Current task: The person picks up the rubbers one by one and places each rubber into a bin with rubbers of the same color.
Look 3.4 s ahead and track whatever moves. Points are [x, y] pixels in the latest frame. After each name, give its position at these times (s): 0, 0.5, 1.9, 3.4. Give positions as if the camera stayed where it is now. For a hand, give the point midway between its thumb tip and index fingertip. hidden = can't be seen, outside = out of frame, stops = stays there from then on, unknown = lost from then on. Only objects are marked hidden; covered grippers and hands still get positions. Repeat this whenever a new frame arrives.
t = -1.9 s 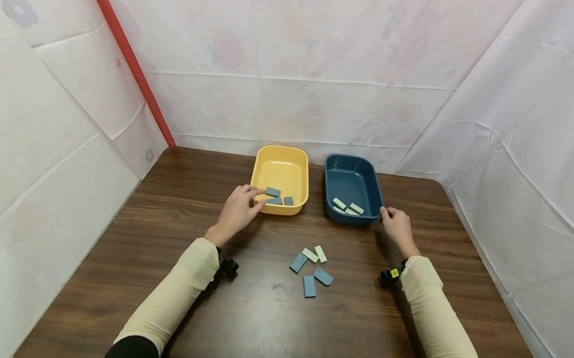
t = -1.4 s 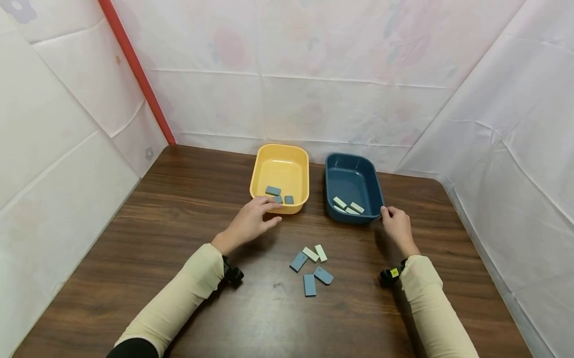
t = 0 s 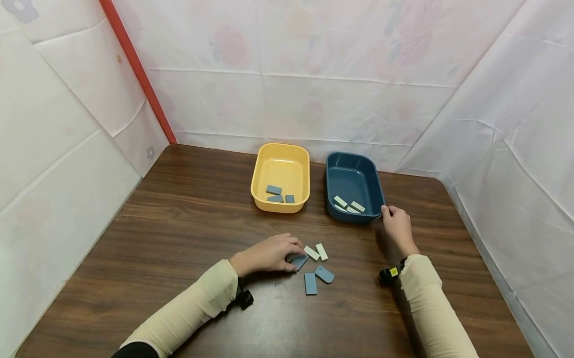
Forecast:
blue-gray rubber: [300, 261] [297, 262] [295, 231] [285, 192]
left hand: [294, 264] [292, 265] [289, 234] [278, 193]

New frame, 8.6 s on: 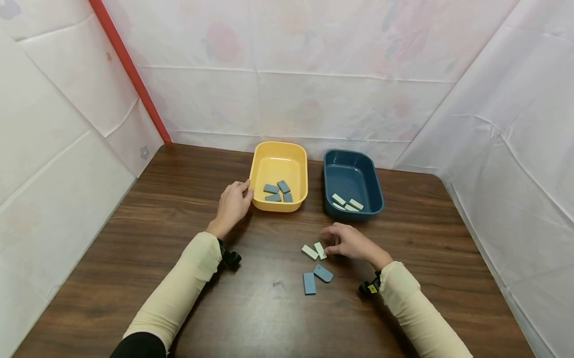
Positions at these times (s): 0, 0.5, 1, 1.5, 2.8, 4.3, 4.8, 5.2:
pale cream rubber: [320, 251] [320, 250] [322, 249] [324, 244] [344, 203] [358, 196] [354, 195] [353, 196]
right hand: [315, 245] [309, 253] [313, 251] [315, 246] [338, 205] [349, 194] stops

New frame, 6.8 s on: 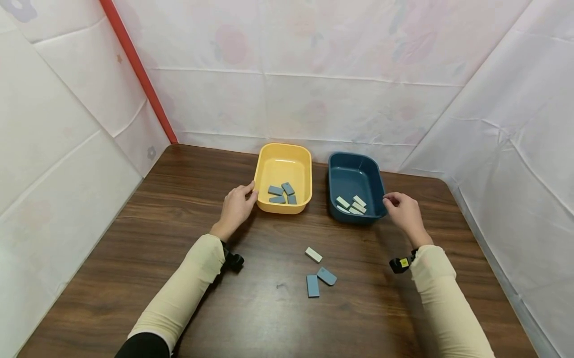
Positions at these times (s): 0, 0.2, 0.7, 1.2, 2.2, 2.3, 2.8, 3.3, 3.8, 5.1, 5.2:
left hand: [249, 186] [248, 186] [248, 186] [248, 186] [251, 188] [252, 189] [275, 205] [301, 242] [312, 272] [308, 293] [308, 291]
right hand: [378, 198] [382, 199] [384, 206] stops

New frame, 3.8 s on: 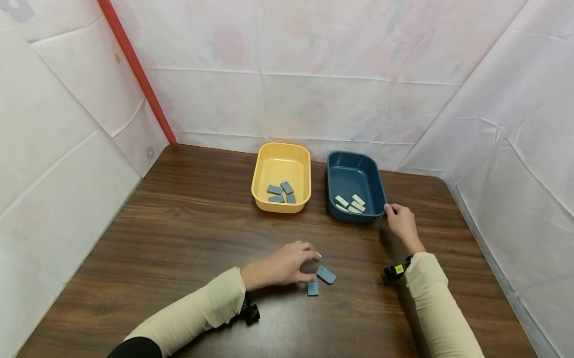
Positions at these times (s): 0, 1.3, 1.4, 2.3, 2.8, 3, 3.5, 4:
blue-gray rubber: [312, 285] [311, 285] [311, 284] [307, 269] [304, 248] [302, 240] [291, 214] [283, 199]
left hand: [311, 271] [307, 291] [307, 290] [304, 274] [300, 252] [297, 243] [287, 218] [279, 201]

